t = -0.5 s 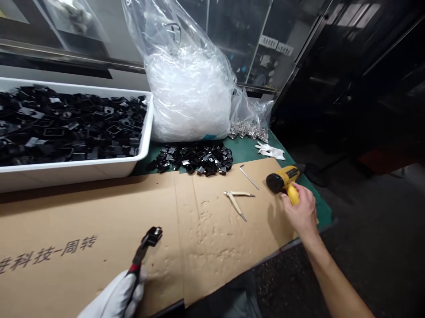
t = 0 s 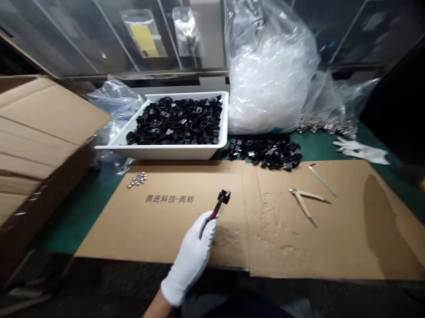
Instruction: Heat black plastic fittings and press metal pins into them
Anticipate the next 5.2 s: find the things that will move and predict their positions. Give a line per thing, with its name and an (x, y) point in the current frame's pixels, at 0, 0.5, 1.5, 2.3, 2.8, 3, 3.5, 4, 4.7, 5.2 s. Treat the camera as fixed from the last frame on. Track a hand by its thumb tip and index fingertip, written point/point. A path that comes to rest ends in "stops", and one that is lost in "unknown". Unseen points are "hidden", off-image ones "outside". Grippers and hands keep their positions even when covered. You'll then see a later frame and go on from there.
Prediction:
yellow heat gun: (356, 206) (315, 222) (300, 216) stops
red and black handled pliers: (214, 214) (203, 213) (205, 215) stops
black plastic fitting with metal pin: (224, 196) (209, 194) (212, 197) stops
left hand: (215, 222)/(217, 219) (200, 216)/(212, 221) (206, 218)/(213, 218) stops

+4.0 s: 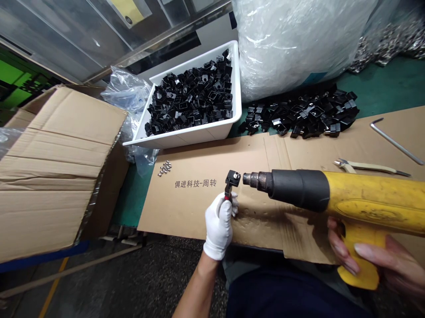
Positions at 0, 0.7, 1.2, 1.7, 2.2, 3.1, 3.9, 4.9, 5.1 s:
yellow heat gun: (353, 197) (352, 197) (353, 197) (352, 197) (351, 196) (353, 192) stops
red and black handled pliers: (227, 196) (228, 196) (228, 196) (228, 196) (228, 197) (234, 191) stops
black plastic fitting with metal pin: (233, 178) (234, 178) (234, 178) (234, 177) (235, 178) (239, 173) stops
left hand: (227, 200)/(236, 198) (227, 201)/(236, 199) (228, 200)/(237, 198) (228, 200)/(237, 198) (228, 200)/(237, 198) (227, 192)/(244, 201) stops
right hand: (359, 243)/(329, 228) (360, 245)/(330, 228) (358, 245)/(329, 228) (359, 244)/(329, 227) (358, 245)/(330, 229) (358, 239)/(333, 223) (362, 236)/(337, 222) stops

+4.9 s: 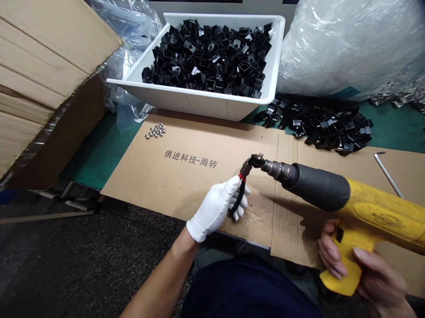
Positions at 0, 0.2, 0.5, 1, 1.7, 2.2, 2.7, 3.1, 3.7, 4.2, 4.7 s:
yellow heat gun: (361, 206) (361, 206) (359, 206) (358, 206) (360, 206) (360, 205) (362, 206) (361, 209) (354, 212) stops
red and black handled pliers: (242, 178) (242, 177) (242, 177) (243, 178) (242, 177) (242, 178) (242, 178) (228, 183) (224, 188) (226, 190) (227, 190)
black plastic fitting with metal pin: (256, 161) (256, 161) (256, 160) (257, 161) (256, 160) (256, 161) (256, 161) (242, 172) (237, 178) (240, 181) (242, 181)
left hand: (238, 177)/(248, 194) (238, 178)/(248, 194) (238, 177)/(249, 193) (239, 178)/(248, 194) (238, 177)/(248, 193) (238, 178)/(247, 194) (235, 177)/(247, 194) (220, 176)/(237, 210) (218, 180)/(231, 217) (219, 182)/(235, 219) (220, 182)/(237, 220)
right hand: (357, 248)/(332, 231) (356, 248)/(331, 231) (356, 249)/(330, 230) (354, 249)/(330, 231) (356, 247)/(331, 230) (356, 247)/(331, 230) (358, 247)/(332, 230) (357, 247)/(329, 232) (357, 251)/(325, 237) stops

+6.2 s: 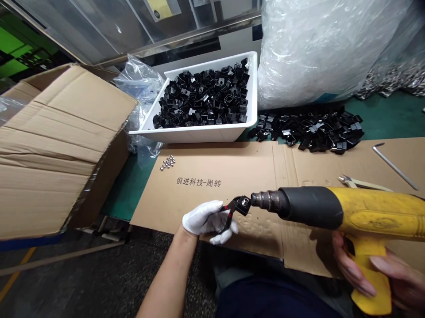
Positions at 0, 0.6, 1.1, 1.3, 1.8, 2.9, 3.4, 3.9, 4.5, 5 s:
yellow heat gun: (361, 213) (362, 214) (361, 214) (361, 214) (364, 207) (371, 208) (370, 208) (371, 208) (374, 211) (373, 211)
red and black handled pliers: (228, 211) (228, 211) (228, 212) (228, 212) (226, 195) (246, 200) (245, 200) (247, 200) (235, 197) (237, 196)
black plastic fitting with metal pin: (243, 205) (243, 207) (244, 207) (244, 207) (236, 180) (249, 184) (251, 184) (252, 184) (245, 188) (246, 190)
left hand: (221, 202)/(236, 234) (221, 203)/(235, 235) (221, 203)/(236, 235) (222, 203)/(236, 235) (220, 192)/(238, 210) (256, 202)/(247, 196) (256, 203)/(245, 199) (256, 202)/(245, 199) (245, 190)/(235, 195) (250, 190)/(236, 195)
right hand: (373, 256)/(336, 247) (375, 258)/(338, 248) (375, 259)/(339, 247) (375, 258)/(338, 246) (374, 251)/(339, 240) (377, 253)/(344, 239) (377, 252)/(342, 240) (378, 253)/(344, 240) stops

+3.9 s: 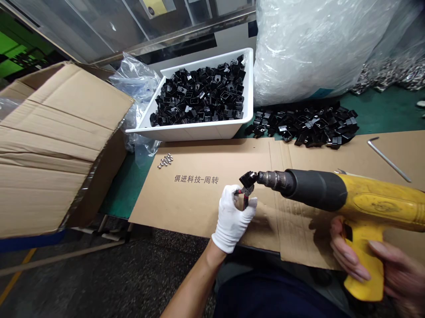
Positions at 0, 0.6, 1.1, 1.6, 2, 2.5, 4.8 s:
yellow heat gun: (363, 200) (365, 202) (363, 203) (363, 203) (364, 204) (364, 203) outside
red and black handled pliers: (243, 195) (232, 193) (233, 191) (234, 192) (235, 192) (236, 191) (235, 241)
black plastic fitting with metal pin: (248, 179) (242, 184) (243, 186) (244, 186) (245, 185) (247, 184) (241, 221)
left hand: (253, 197)/(241, 195) (241, 186)/(232, 191) (247, 186)/(233, 191) (247, 185)/(234, 192) (247, 185)/(235, 194) (248, 184)/(235, 193) (235, 243)/(244, 250)
right hand: (370, 243)/(338, 232) (374, 246)/(337, 235) (371, 245)/(336, 234) (370, 245)/(336, 235) (373, 247)/(336, 236) (373, 247)/(337, 235) (345, 192)/(350, 179)

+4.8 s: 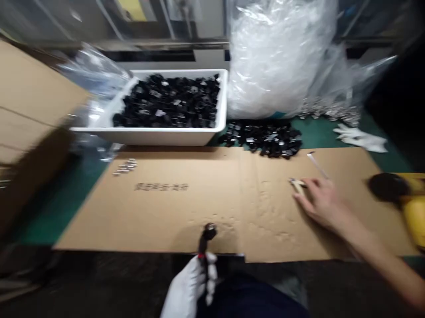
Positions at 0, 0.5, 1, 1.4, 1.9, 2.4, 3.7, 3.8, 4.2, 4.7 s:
red and black handled pliers: (202, 254) (205, 260) (207, 269) (207, 270) (207, 269) (209, 269) (210, 270) (209, 268) (212, 268) (214, 269)
black plastic fitting with metal pin: (210, 231) (212, 241) (217, 249) (220, 250) stops
silver hex key: (317, 165) (313, 162) (245, 193) (206, 217) (201, 219) (208, 222) (207, 217) (207, 217) (209, 220) (209, 223)
left hand: (201, 256)/(211, 264) (207, 263)/(215, 271) (208, 268)/(213, 280) (210, 270)/(214, 280) (208, 268)/(213, 282) (211, 268)/(214, 280) (211, 269)/(214, 282) (211, 269)/(214, 283) (213, 268)/(220, 279) (215, 267)/(222, 281)
right hand: (296, 196)/(299, 186) (314, 161)/(317, 163) (276, 218)/(266, 198) (242, 247)/(225, 226) (236, 245)/(220, 228) (232, 239)/(231, 241) (227, 235)/(236, 251) (227, 235)/(234, 251) (228, 239)/(232, 256) (229, 243)/(229, 259)

